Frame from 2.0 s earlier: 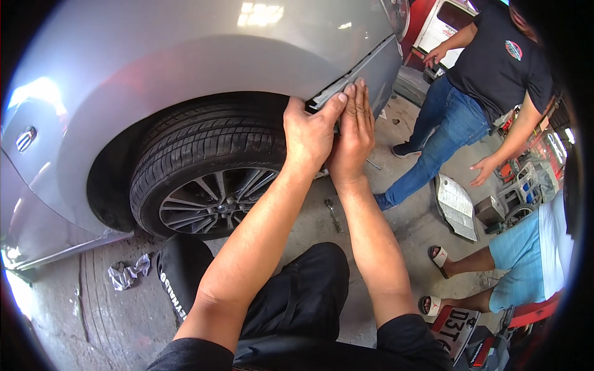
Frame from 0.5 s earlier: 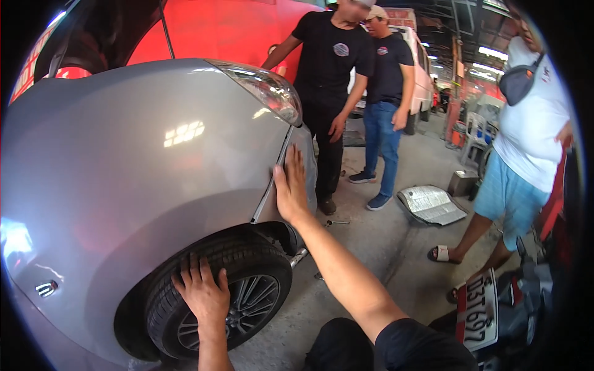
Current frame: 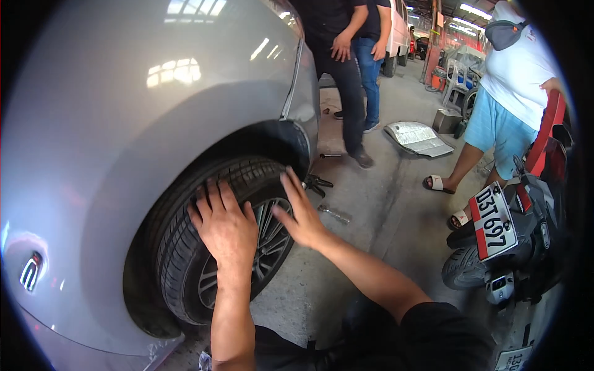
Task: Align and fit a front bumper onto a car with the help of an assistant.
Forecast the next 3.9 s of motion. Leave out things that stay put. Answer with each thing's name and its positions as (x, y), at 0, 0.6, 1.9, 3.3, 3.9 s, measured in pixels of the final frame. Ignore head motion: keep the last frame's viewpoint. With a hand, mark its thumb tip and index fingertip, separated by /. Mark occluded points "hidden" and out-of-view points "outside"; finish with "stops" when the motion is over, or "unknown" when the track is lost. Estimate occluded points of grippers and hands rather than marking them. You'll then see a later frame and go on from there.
left hand: (244, 206)/(221, 182) (236, 238)/(219, 203) unknown
right hand: (274, 209)/(284, 175) (334, 346)/(337, 340) unknown

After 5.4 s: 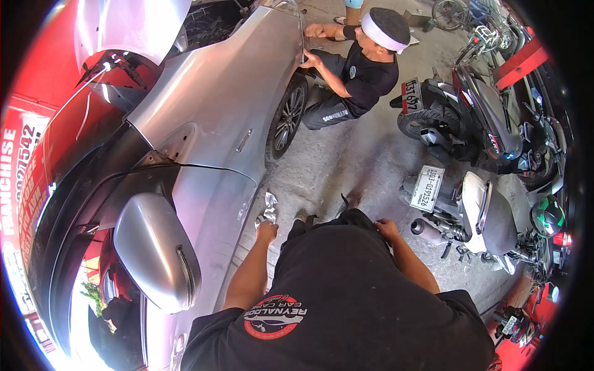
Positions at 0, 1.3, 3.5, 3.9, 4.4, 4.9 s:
left hand: (278, 224)/(272, 224) (282, 222)/(277, 222) (437, 245)/(432, 239) (475, 292)/(472, 284) (496, 303)/(493, 298) (508, 292)/(505, 292)
right hand: (375, 223)/(375, 223) (376, 235)/(377, 236) (441, 312)/(437, 312) (462, 346)/(459, 344) (446, 342)/(444, 340) (491, 338)/(491, 337)

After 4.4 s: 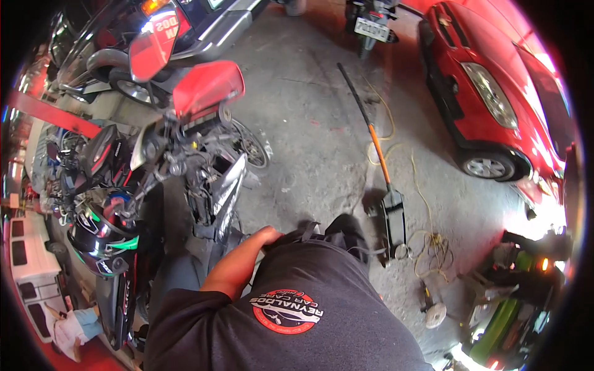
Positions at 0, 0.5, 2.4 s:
left hand: (282, 230)/(276, 235) (282, 152)/(281, 160) (157, 107)/(160, 107)
right hand: (354, 287)/(353, 286) (394, 111)/(392, 109) (156, 70)/(161, 70)

